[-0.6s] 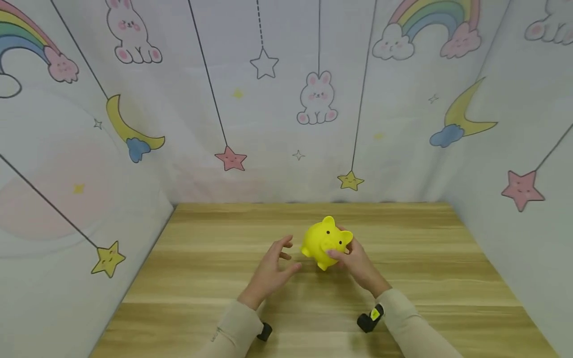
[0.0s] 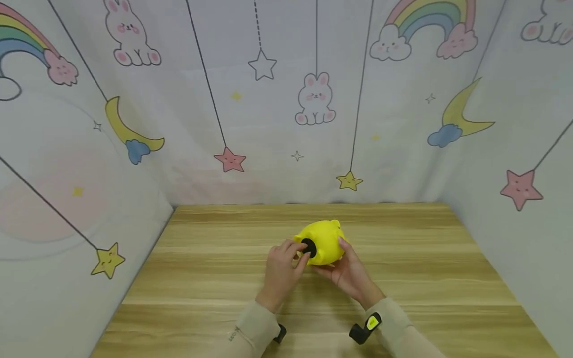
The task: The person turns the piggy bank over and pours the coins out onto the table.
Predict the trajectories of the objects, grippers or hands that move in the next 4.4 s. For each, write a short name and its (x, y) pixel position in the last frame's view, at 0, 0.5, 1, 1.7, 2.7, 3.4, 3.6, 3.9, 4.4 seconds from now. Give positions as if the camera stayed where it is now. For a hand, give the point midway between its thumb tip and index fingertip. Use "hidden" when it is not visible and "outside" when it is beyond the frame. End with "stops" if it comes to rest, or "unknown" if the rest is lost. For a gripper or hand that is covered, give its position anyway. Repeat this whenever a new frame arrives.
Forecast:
yellow piggy bank: (322, 243) (323, 248) (323, 249) (326, 246) (330, 247) (334, 251) (332, 250) (330, 256) (327, 258)
round black plug: (308, 248) (309, 249) (309, 248) (305, 245) (258, 270) stops
left hand: (304, 249) (307, 247) (306, 245) (299, 243) (251, 269) (291, 254) (308, 244) (314, 246) (314, 251)
right hand: (327, 236) (325, 243) (325, 245) (330, 241) (332, 240) (332, 243) (329, 246) (328, 248) (334, 252)

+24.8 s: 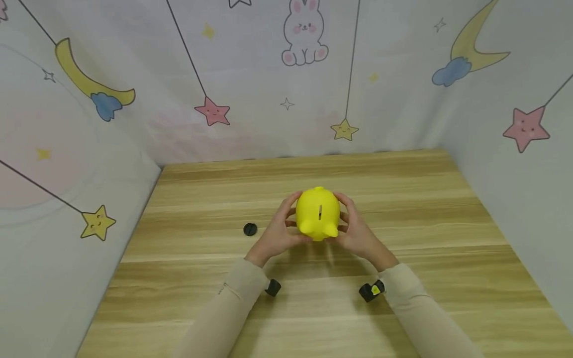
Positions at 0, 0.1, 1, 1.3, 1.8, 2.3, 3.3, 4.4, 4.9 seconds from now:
yellow piggy bank: (318, 213) (318, 214) (317, 225) (317, 217) (319, 218) (318, 217) (318, 218) (314, 222) (312, 222)

